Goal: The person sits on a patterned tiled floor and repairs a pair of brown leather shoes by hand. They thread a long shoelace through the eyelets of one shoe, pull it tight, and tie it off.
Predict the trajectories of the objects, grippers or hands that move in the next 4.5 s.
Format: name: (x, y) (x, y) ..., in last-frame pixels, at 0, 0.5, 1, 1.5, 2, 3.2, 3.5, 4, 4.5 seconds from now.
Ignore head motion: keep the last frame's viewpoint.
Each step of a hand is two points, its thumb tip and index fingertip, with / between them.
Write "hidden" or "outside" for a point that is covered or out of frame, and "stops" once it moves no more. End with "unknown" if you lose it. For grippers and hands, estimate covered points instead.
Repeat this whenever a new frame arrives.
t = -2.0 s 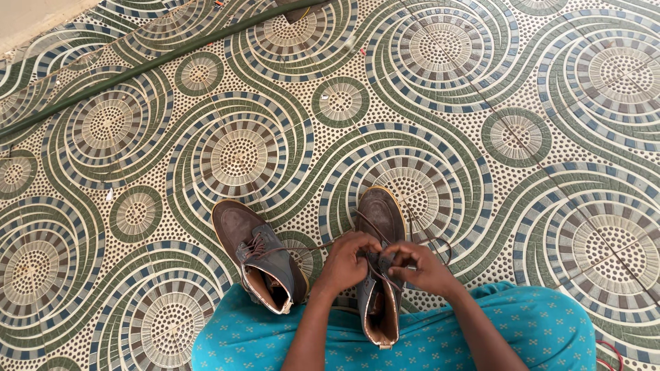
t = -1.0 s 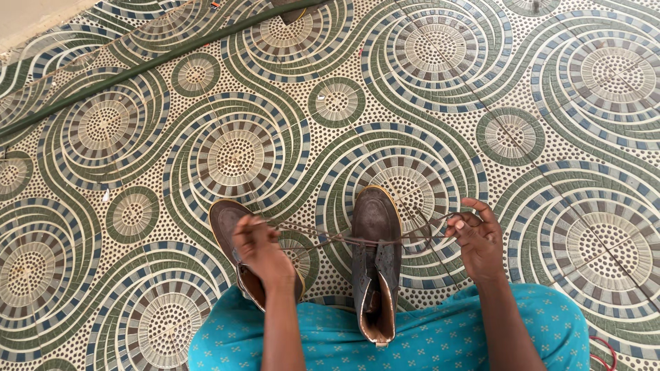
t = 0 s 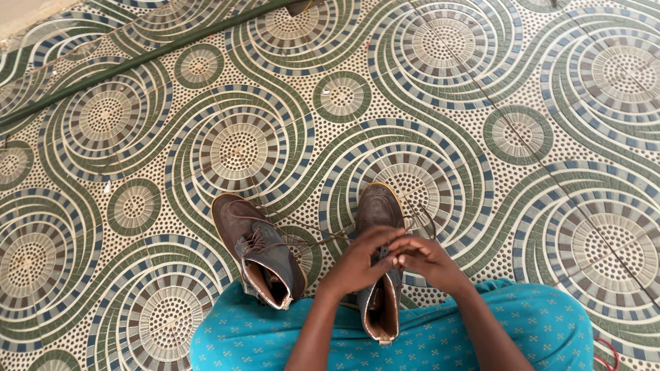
brown shoelace: (410, 222) (414, 222) (411, 224) (393, 237) (395, 226) (386, 236) (374, 233) (375, 240) (375, 239)
left hand: (393, 259)/(399, 228) (387, 260)/(397, 224) (382, 266)/(404, 235) (381, 238)/(382, 236) (354, 224)/(359, 223) (370, 235)/(371, 218) (355, 232)/(352, 226) (368, 264)/(352, 255) (356, 260)/(354, 253)
right hand: (399, 258)/(391, 248) (395, 263)/(390, 240) (393, 265)/(386, 265) (418, 252)/(413, 242) (474, 239)/(476, 238) (417, 273)/(414, 267) (406, 252)/(401, 249) (384, 258)/(380, 252) (374, 260)/(373, 253)

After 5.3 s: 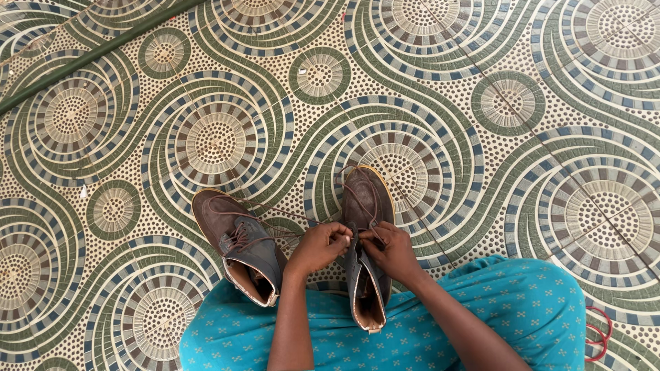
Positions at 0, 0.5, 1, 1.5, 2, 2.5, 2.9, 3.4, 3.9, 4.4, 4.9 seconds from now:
brown shoelace: (365, 218) (365, 219) (366, 223) (365, 231) (354, 227) (337, 234) (339, 228) (360, 230) stops
left hand: (349, 241)/(349, 237) (349, 240)/(345, 241) (339, 223)/(336, 230) (309, 203)/(316, 208) (284, 203)/(293, 208) (174, 236)/(181, 239) (260, 211)/(258, 205) (346, 245)/(346, 231) (335, 239)/(337, 240) (321, 234)/(323, 236) (332, 234)/(332, 232)
right hand: (365, 241)/(363, 235) (361, 243)/(361, 233) (397, 220)/(396, 219) (422, 212)/(420, 209) (402, 217)/(401, 215) (384, 237)/(378, 232) (374, 241)/(367, 239) (373, 241)/(367, 239) (377, 233)/(370, 228) (388, 220)/(388, 214) (385, 228)/(377, 214)

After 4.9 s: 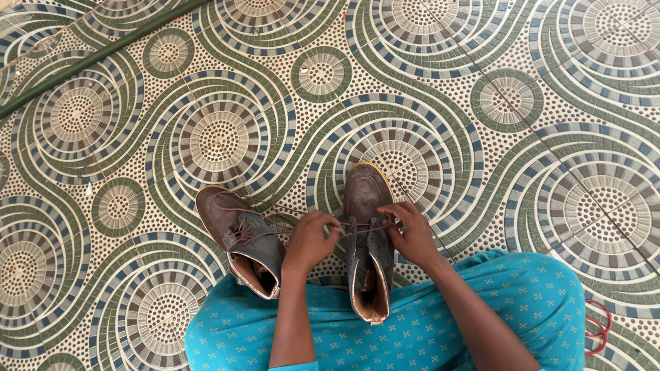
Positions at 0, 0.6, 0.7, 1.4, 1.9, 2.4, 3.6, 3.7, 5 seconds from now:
brown shoelace: (361, 228) (361, 229) (360, 228) (362, 228) (356, 226) (359, 218) (395, 211) (395, 209) (382, 204)
left hand: (334, 229)/(334, 227) (335, 234)/(342, 232) (332, 234)/(335, 235) (347, 240)/(345, 233) (340, 230)/(339, 226) (357, 218)/(363, 210) (376, 241)/(376, 230) (376, 241)/(377, 230) (335, 211)/(334, 206)
right hand: (387, 222)/(379, 209) (387, 224)/(379, 216) (386, 225)/(378, 218) (382, 226)/(375, 222) (381, 227)/(376, 221) (378, 227)/(376, 221) (525, 177)/(521, 169) (514, 182)/(516, 174) (485, 200)/(484, 199)

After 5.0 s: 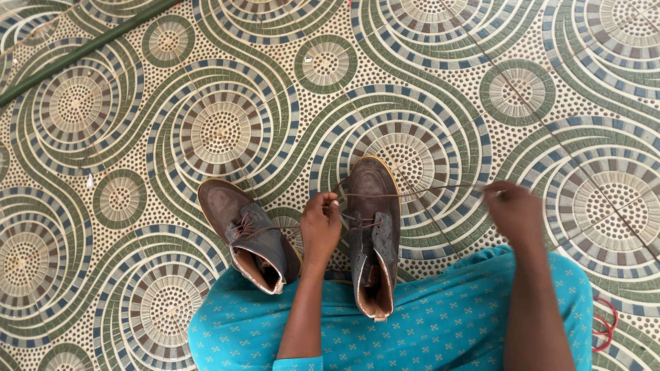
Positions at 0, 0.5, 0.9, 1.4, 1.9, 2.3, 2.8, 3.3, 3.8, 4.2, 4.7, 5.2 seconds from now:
brown shoelace: (384, 196) (368, 196) (369, 202) (368, 206) stops
left hand: (335, 202)/(334, 197) (377, 231)/(388, 214) (371, 227)/(374, 220) (331, 197)/(332, 191) (376, 227)/(379, 215) (361, 221)/(361, 217) (364, 230)/(364, 225) (370, 228)/(370, 224) (366, 223)/(363, 223) (363, 226)/(359, 224) (362, 229)/(359, 228) (372, 229)/(370, 227)
right hand: (489, 193)/(488, 192) (374, 242)/(372, 237) (386, 231)/(381, 227) (396, 219)/(393, 214) (385, 227)/(379, 222) (385, 241)/(368, 230) (383, 241)/(375, 237) (388, 239)/(381, 236) (388, 232)/(381, 221) (363, 241)/(382, 232) (377, 240)/(379, 235) (367, 246)/(381, 234)

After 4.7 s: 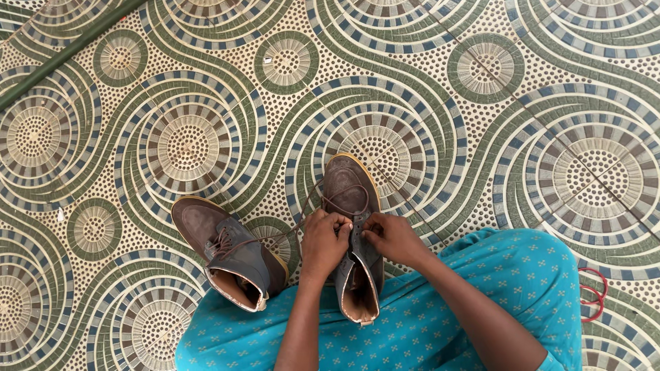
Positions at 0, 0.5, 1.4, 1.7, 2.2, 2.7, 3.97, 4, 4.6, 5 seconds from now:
brown shoelace: (348, 203) (349, 203) (350, 202) (350, 201) (350, 202) (352, 203) (353, 215) (354, 215) (364, 219) (363, 220)
left hand: (349, 226)/(346, 226) (358, 226)/(356, 224) (359, 222)/(359, 215) (358, 225)/(356, 220) (361, 227)/(359, 224) (361, 228)/(357, 224) (317, 210)/(319, 194) (317, 210)/(319, 194) (325, 209)/(327, 204) (333, 204)/(329, 192)
right hand: (366, 235)/(368, 229) (355, 243)/(369, 229) (384, 235)/(374, 234) (384, 234)/(374, 233) (386, 231)/(375, 222) (371, 230)/(373, 225) (385, 228)/(386, 222) (386, 229)/(386, 224) (411, 211)/(414, 200) (379, 226)/(377, 219)

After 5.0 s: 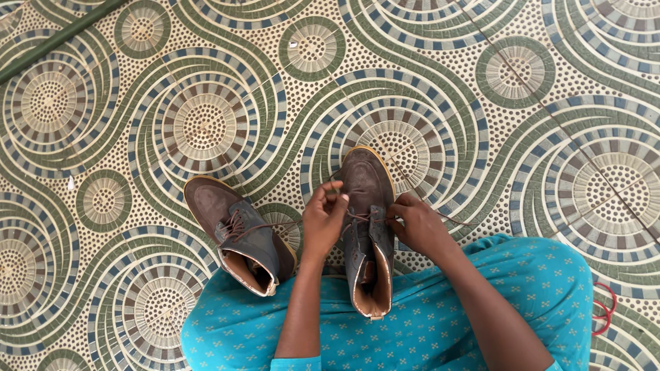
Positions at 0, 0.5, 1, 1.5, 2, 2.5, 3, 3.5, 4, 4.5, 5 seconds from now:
brown shoelace: (373, 215) (376, 218) (376, 218) (379, 216) (377, 217) (382, 217) (378, 216) (378, 216) (381, 213) (396, 206) (400, 206)
left hand: (345, 197)/(340, 184) (324, 197)/(316, 169) (328, 197)/(329, 183) (336, 213)/(334, 201) (329, 213)/(334, 196) (340, 225)/(339, 218) (346, 227)/(343, 221) (348, 228)/(341, 229) (328, 200)/(327, 194) (289, 181)/(278, 173) (316, 193)/(315, 190)
right hand: (389, 222)/(388, 215) (415, 227)/(415, 226) (451, 218)/(455, 212) (429, 216)/(424, 190) (399, 229)/(398, 225) (453, 214)/(451, 215) (386, 228)/(386, 223) (395, 228)/(397, 223) (454, 185)/(451, 184) (523, 153)/(535, 147) (621, 171)/(656, 165)

